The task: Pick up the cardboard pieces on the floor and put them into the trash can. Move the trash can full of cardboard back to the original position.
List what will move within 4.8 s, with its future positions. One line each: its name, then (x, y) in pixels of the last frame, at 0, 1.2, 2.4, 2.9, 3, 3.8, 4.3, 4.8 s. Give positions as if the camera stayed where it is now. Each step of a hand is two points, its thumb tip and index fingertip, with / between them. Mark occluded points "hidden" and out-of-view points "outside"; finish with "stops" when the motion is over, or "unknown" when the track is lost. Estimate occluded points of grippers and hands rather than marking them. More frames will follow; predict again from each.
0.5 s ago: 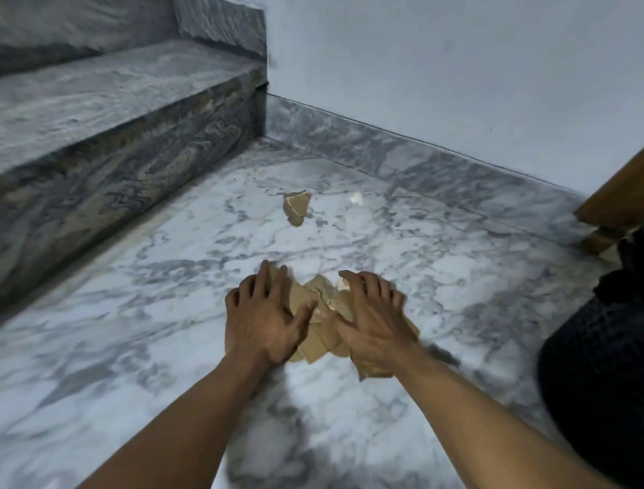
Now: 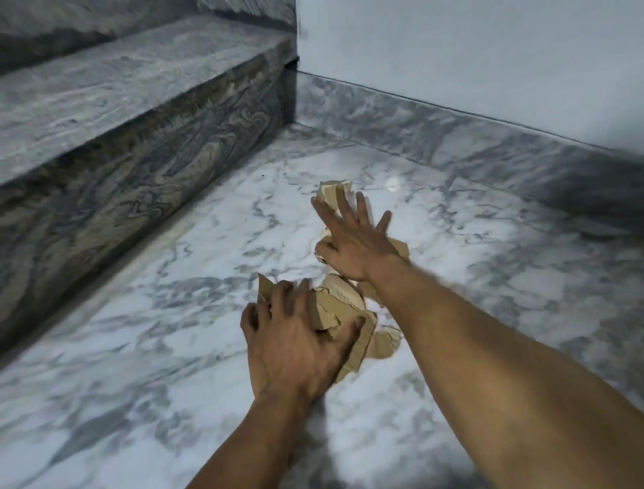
bunch of torn brown cardboard pieces: (327, 323) outside hidden outside outside hidden hidden hidden
bunch of torn brown cardboard pieces: (364, 260) outside hidden hidden hidden hidden hidden hidden
left hand: (360, 316)/(310, 281) outside unknown
right hand: (319, 241)/(316, 201) (423, 480)/(462, 455) unknown

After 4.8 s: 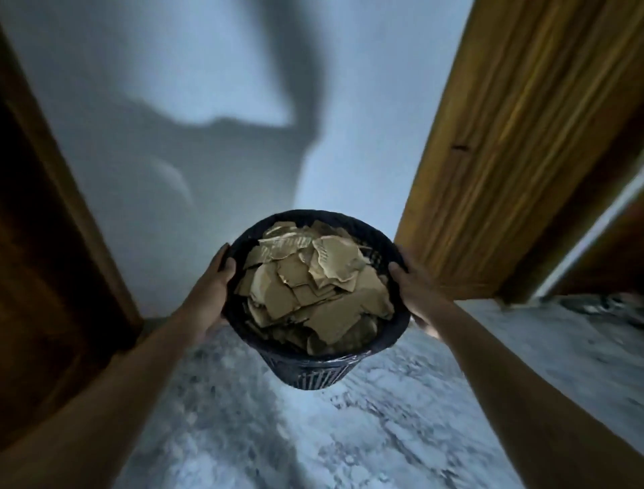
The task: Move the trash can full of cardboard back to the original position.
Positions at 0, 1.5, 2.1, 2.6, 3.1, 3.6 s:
black mesh trash can with liner: (315, 295) outside outside outside outside outside
left hand: (234, 252)/(231, 242) outside outside outside outside outside
right hand: (388, 261)/(388, 241) outside outside outside outside outside

